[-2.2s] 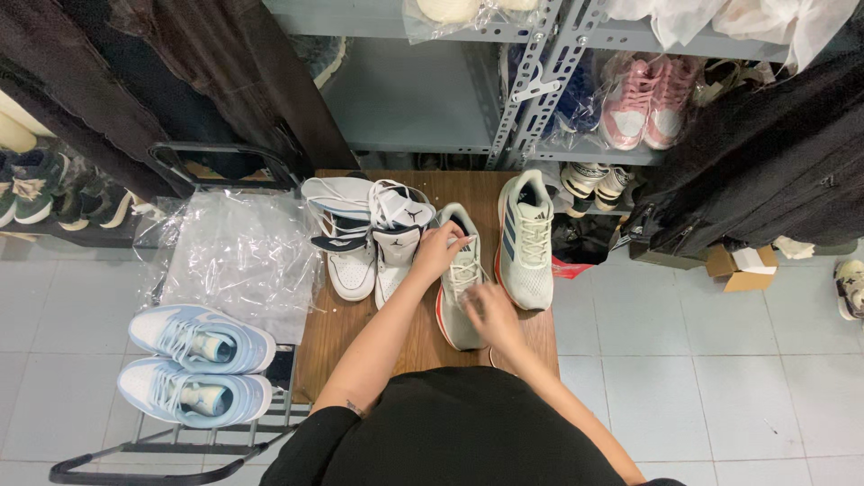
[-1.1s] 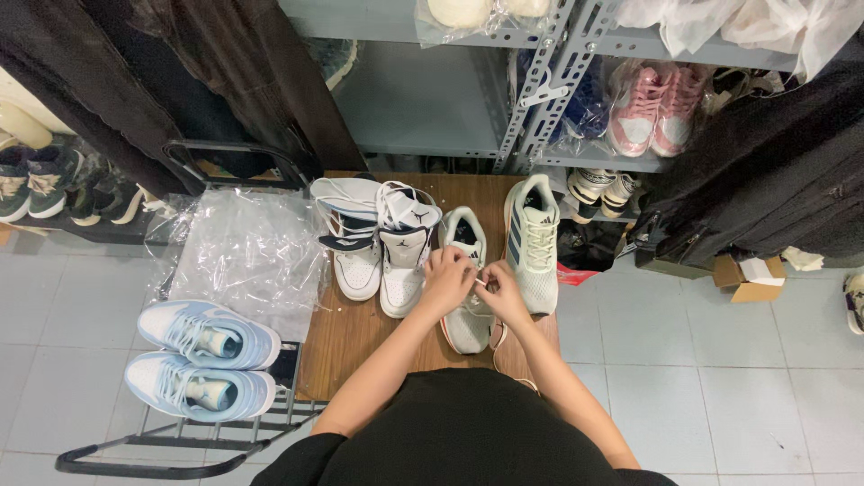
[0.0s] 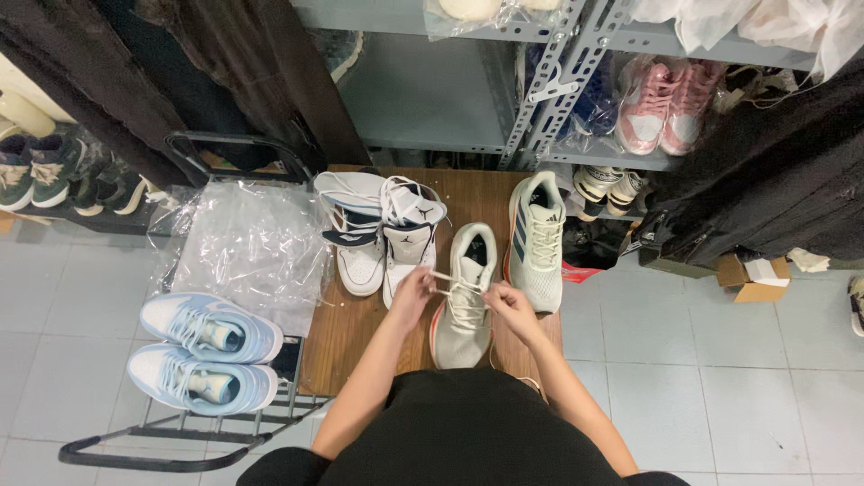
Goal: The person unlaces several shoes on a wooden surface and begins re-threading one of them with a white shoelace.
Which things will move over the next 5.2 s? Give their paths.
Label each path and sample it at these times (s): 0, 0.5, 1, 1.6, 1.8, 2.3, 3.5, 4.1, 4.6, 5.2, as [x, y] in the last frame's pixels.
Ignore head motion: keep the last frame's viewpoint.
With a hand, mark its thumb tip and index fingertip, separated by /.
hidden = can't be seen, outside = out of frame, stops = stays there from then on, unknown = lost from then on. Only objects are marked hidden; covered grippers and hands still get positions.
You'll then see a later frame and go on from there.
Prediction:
pale green running shoe with orange sole: [464, 297] [473, 305] [478, 305] [480, 298] stops
white shoelace: [463, 293] [470, 299] [477, 298] [488, 288] [490, 288] [483, 287] [483, 285] [486, 283] [481, 298] [490, 295]
left hand: [432, 272]/[439, 274] [429, 295]/[436, 297] [437, 289]/[447, 297] [472, 289]/[467, 278] [468, 288]/[462, 281] [461, 278]/[463, 279] [376, 258]/[389, 240] [380, 257]/[394, 268] [436, 306]/[437, 320] [468, 275]/[457, 270]
right hand: [479, 301]/[483, 307] [496, 310]/[496, 311] [523, 302]/[522, 310] [560, 285]/[552, 294] [575, 297]/[569, 310] [542, 290]/[540, 312] [640, 312]/[618, 313] [660, 306]/[641, 309] [509, 308]/[507, 306] [511, 271]/[508, 270]

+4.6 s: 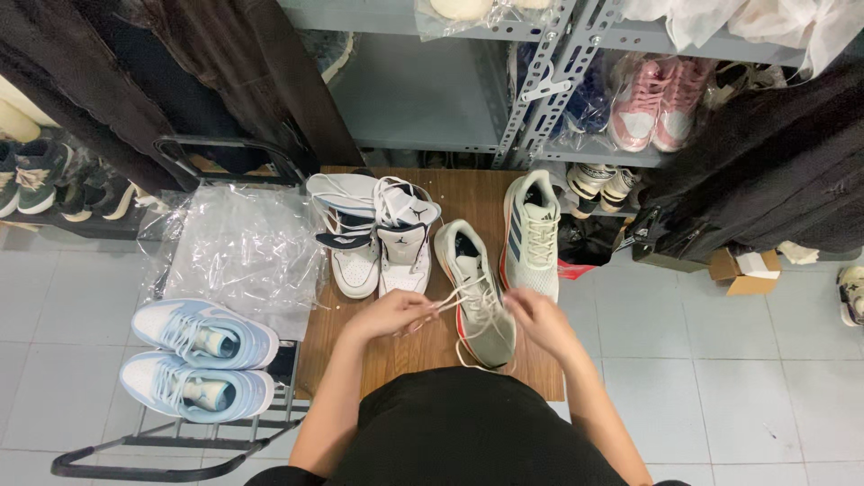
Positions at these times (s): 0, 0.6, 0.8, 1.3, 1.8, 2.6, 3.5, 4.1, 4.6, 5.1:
white shoelace: [477, 296] [485, 292] [487, 291] [491, 287] [477, 297] [463, 305] [470, 302] [478, 306] [484, 317] [476, 304]
left hand: [432, 304]/[433, 318] [463, 272]/[452, 268] [468, 283]/[450, 280] [483, 283]/[479, 268] [458, 286]/[453, 289] [327, 276]/[330, 280] [360, 272]/[367, 280] [423, 279]/[420, 261] [469, 273]/[470, 262] [472, 269]/[471, 261]
right hand: [504, 305]/[503, 302] [506, 268]/[502, 267] [510, 267]/[509, 269] [524, 262]/[525, 256] [487, 290]/[479, 265] [503, 319]/[506, 319] [618, 309]/[619, 334] outside/[863, 386] [807, 320]/[820, 297] [509, 291]/[504, 285]

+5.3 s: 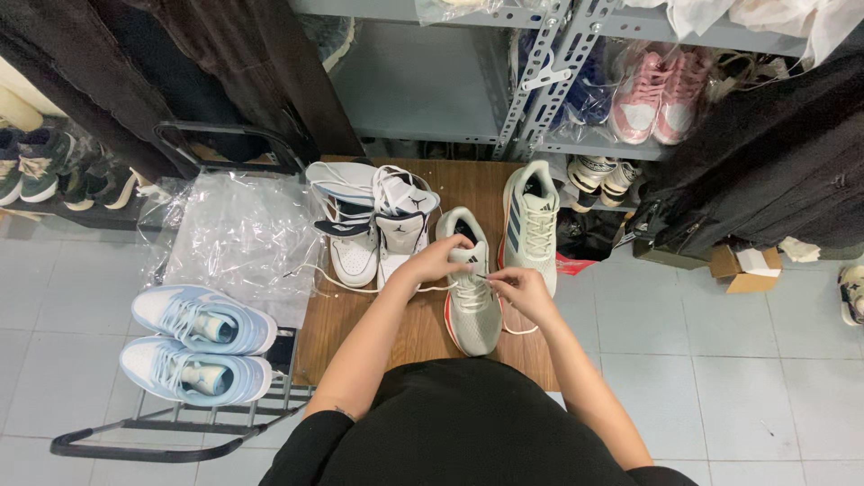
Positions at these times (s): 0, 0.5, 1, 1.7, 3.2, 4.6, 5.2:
left hand: [468, 272]/[470, 252] [461, 279]/[471, 249] [461, 280]/[468, 250] [460, 281]/[468, 251] [461, 263]/[463, 247] [480, 287]/[471, 281] [482, 297]/[472, 281]
right hand: [493, 283]/[489, 278] [483, 282]/[483, 277] [486, 281]/[486, 277] [484, 283]/[484, 280] [477, 285]/[482, 255] [478, 267]/[482, 255] [479, 266]/[482, 254]

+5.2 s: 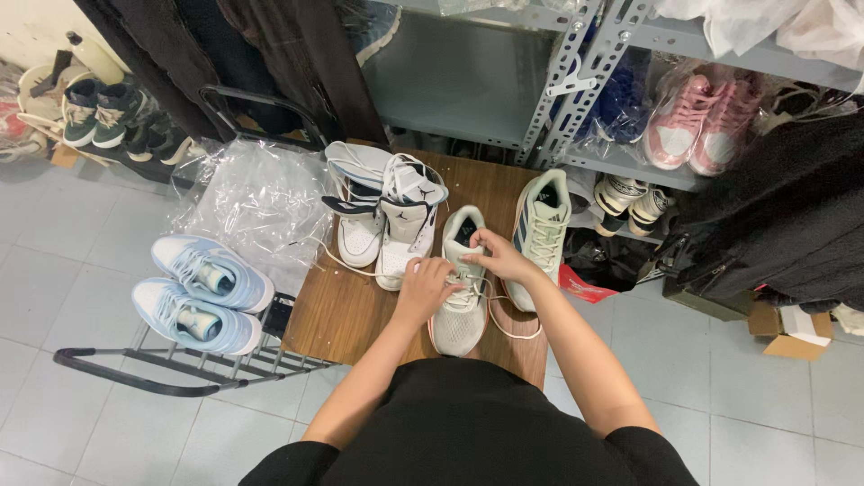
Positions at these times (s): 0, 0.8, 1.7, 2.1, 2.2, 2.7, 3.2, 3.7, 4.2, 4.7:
white shoelace: [462, 288] [455, 282] [442, 275] [440, 273] [439, 273] [437, 269] [401, 245] [403, 249] [426, 261] [437, 271]
left hand: [460, 287]/[451, 269] [419, 268]/[429, 261] [189, 157]/[147, 141] [422, 284]/[416, 277] [423, 280]/[415, 273] [408, 268]/[402, 276] [207, 207]/[225, 232] [170, 211]/[196, 174] [219, 191]/[221, 196] [388, 258]/[392, 253]
right hand: [466, 259]/[472, 248] [467, 258]/[472, 248] [462, 256]/[468, 245] [458, 252]/[464, 242] [458, 251]/[464, 241] [459, 251]/[467, 240] [459, 251]/[467, 240] [456, 248]/[459, 238] [450, 240]/[463, 243] [449, 242]/[460, 248]

